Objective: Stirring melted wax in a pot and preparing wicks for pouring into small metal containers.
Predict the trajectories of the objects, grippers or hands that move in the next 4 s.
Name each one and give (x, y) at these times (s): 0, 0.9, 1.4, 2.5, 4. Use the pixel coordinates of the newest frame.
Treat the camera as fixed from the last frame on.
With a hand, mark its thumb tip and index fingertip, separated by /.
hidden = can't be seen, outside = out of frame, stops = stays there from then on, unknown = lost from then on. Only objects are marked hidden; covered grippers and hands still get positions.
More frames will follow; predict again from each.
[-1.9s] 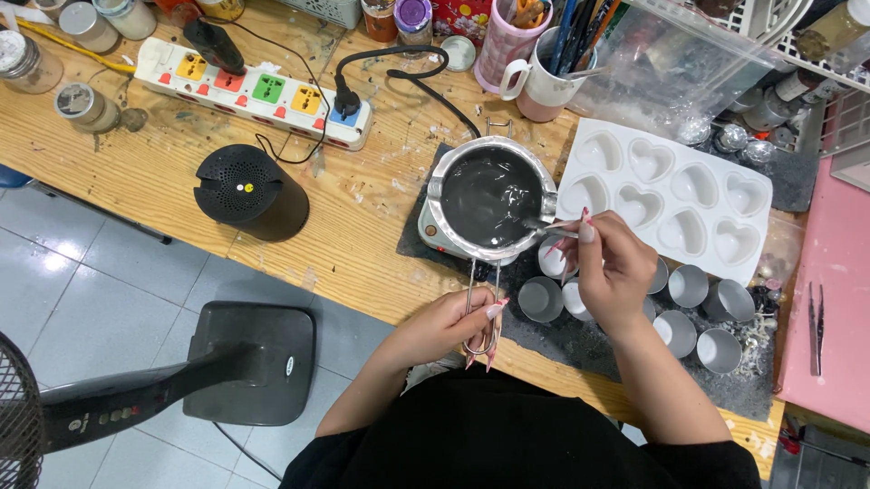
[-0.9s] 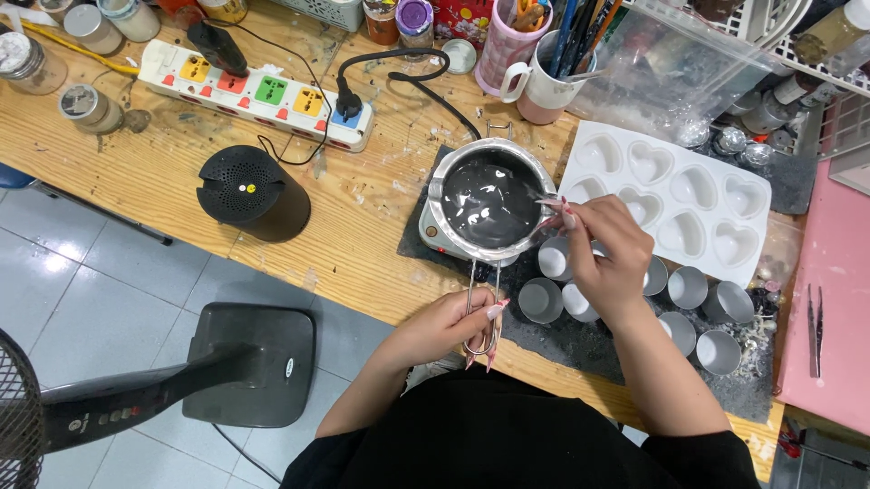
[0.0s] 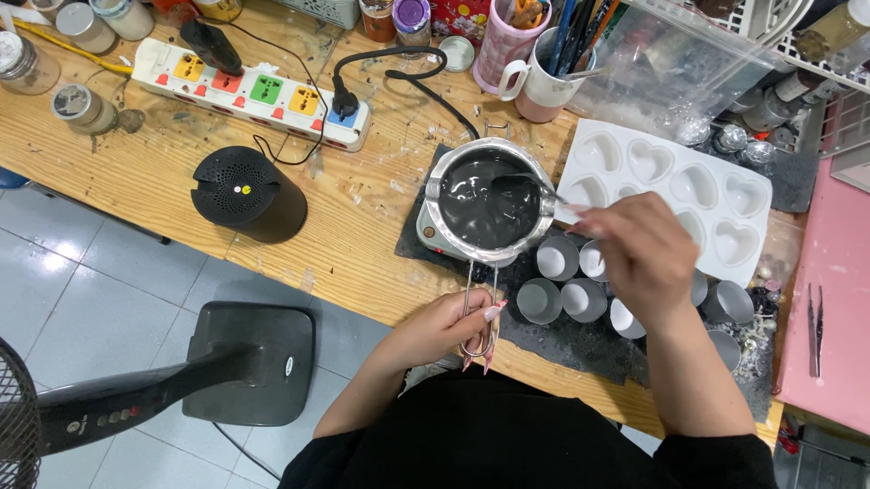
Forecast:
metal spoon: (546, 193) (530, 223) (535, 221) (560, 201) (496, 111)
left hand: (494, 310)/(487, 328) (495, 310)/(486, 329) (495, 310)/(488, 328) (481, 293)/(488, 313) (524, 81)/(511, 81)
right hand: (595, 210)/(592, 208) (608, 211)/(583, 219) (623, 214)/(599, 218) (657, 194)/(628, 202) outside/(523, 38)

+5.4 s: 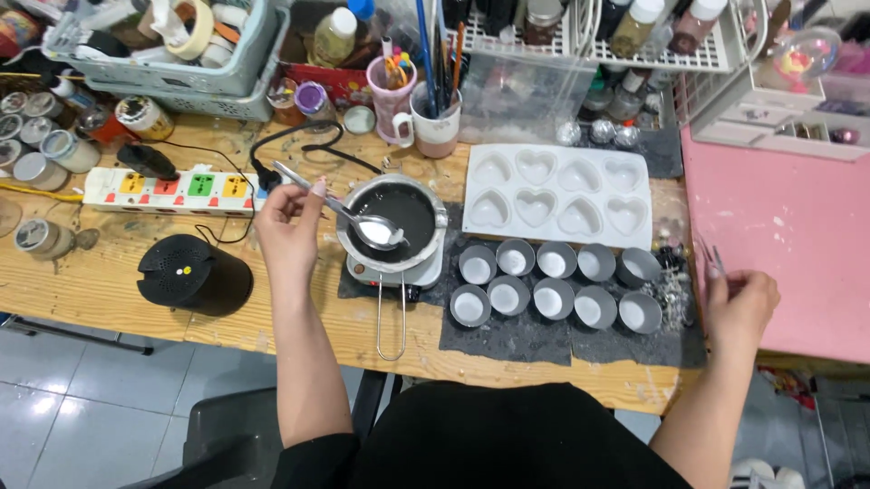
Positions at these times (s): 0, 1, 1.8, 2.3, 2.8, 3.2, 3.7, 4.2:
metal spoon: (340, 208) (335, 214) (333, 212) (333, 211) (317, 210) (346, 211) (360, 225) (350, 230)
metal tweezers: (715, 266) (471, 202) (432, 220) (435, 228) (446, 222) (441, 215) (436, 212) (434, 215)
left hand: (322, 186)/(316, 198) (318, 197)/(316, 209) (316, 195)/(314, 208) (316, 196)/(314, 209) (298, 198)/(297, 210) (336, 211)/(327, 215) (362, 225)/(351, 226) (351, 231)/(341, 229)
right hand: (711, 273)/(729, 284) (472, 204)/(466, 190) (434, 225)/(442, 198) (442, 227)/(453, 198) (451, 222)/(462, 201) (442, 212)/(458, 193) (437, 206)/(450, 186) (439, 206)/(449, 187)

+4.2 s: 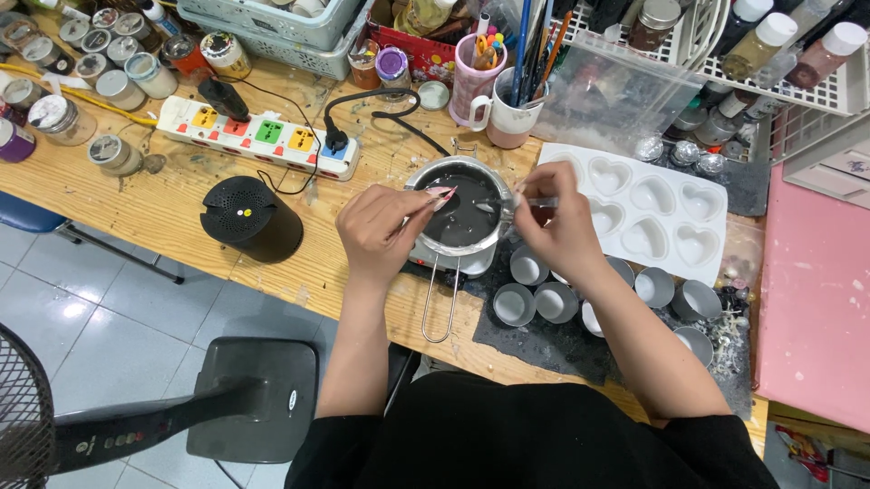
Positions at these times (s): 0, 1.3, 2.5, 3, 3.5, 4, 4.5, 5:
metal spoon: (435, 201) (431, 199) (461, 176) (434, 179) (423, 181) (426, 182) (425, 184) (440, 190)
metal tweezers: (523, 202) (515, 215) (533, 211) (501, 210) (494, 187) (459, 202) (468, 192) (542, 203)
left hand: (434, 202)/(428, 198) (430, 198)/(419, 196) (463, 175)/(455, 177) (432, 180)/(424, 173) (420, 180)/(410, 171) (427, 175)/(419, 166) (427, 176)/(419, 166) (440, 192)/(431, 183)
right hand: (522, 195)/(538, 178) (503, 223)/(504, 199) (531, 217)/(544, 200) (492, 222)/(494, 212) (492, 200)/(489, 188) (454, 213)/(453, 202) (466, 202)/(466, 196) (549, 212)/(545, 202)

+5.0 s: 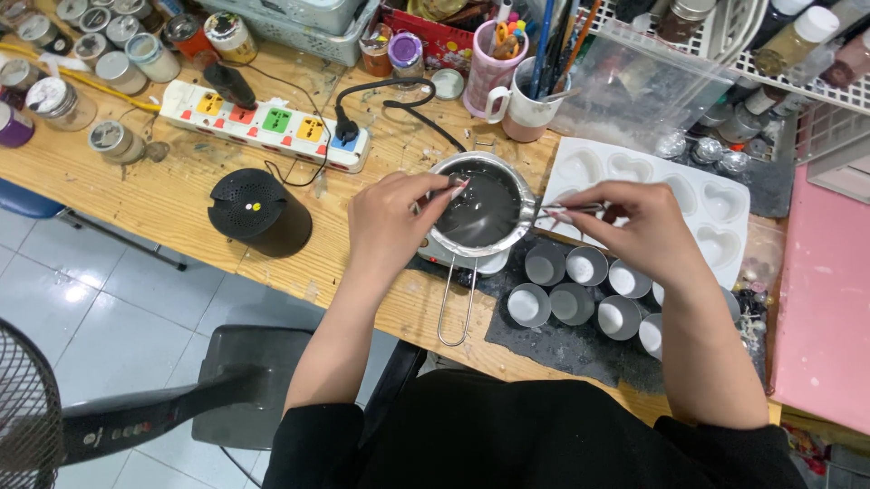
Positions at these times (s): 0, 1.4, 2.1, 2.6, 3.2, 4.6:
metal spoon: (455, 190) (459, 194) (487, 193) (502, 198) (507, 184) (497, 226)
metal tweezers: (564, 208) (797, 336) stops
left hand: (455, 193)/(446, 183) (453, 174)/(448, 171) (439, 188)/(440, 170) (404, 205)/(420, 201) (398, 226)/(411, 228) (471, 290)/(477, 304)
right hand: (568, 215)/(564, 204) (695, 241)/(718, 223) (493, 185)/(494, 175) (519, 197)/(517, 188) (528, 193)/(522, 180) (553, 224)/(536, 225)

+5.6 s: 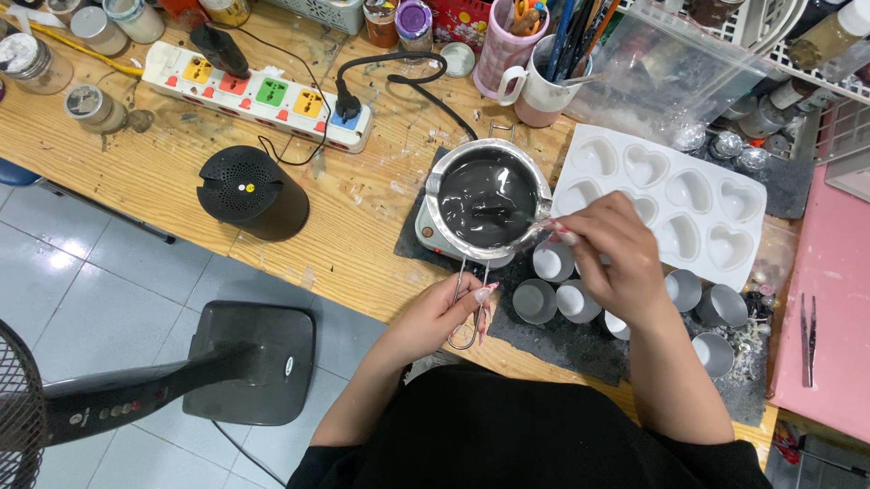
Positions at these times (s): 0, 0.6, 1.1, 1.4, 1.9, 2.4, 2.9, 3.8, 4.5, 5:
metal spoon: (530, 220) (542, 235) (524, 232) (545, 195) (522, 221) (548, 201) (544, 234) (516, 237) (512, 250) (522, 224)
right hand: (565, 233)/(559, 221) (569, 240)/(556, 239) (591, 238)/(573, 235) (579, 219)/(577, 217) (573, 221)/(555, 218) (590, 221)/(586, 222) (573, 237)/(560, 234) (573, 262)/(567, 254) (547, 281)/(546, 275) (591, 223)/(567, 224)

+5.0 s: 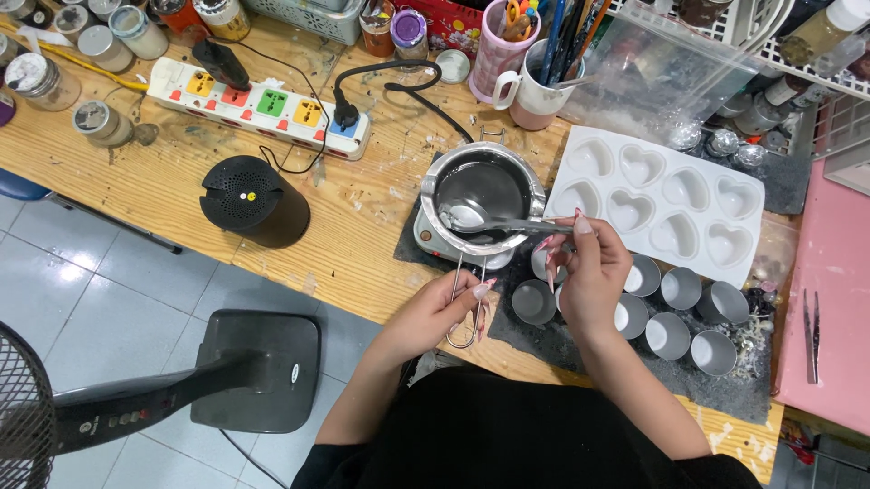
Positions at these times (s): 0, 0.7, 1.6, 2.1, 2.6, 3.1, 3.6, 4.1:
metal spoon: (517, 224) (526, 218) (517, 220) (528, 217) (544, 212) (540, 212) (514, 216) (521, 218)
right hand: (585, 222)/(561, 223) (593, 226)/(572, 222) (576, 231)/(561, 225) (598, 212)/(575, 214) (606, 222)/(590, 217) (560, 219)/(554, 211) (580, 208)/(559, 209) (586, 220)/(568, 218)

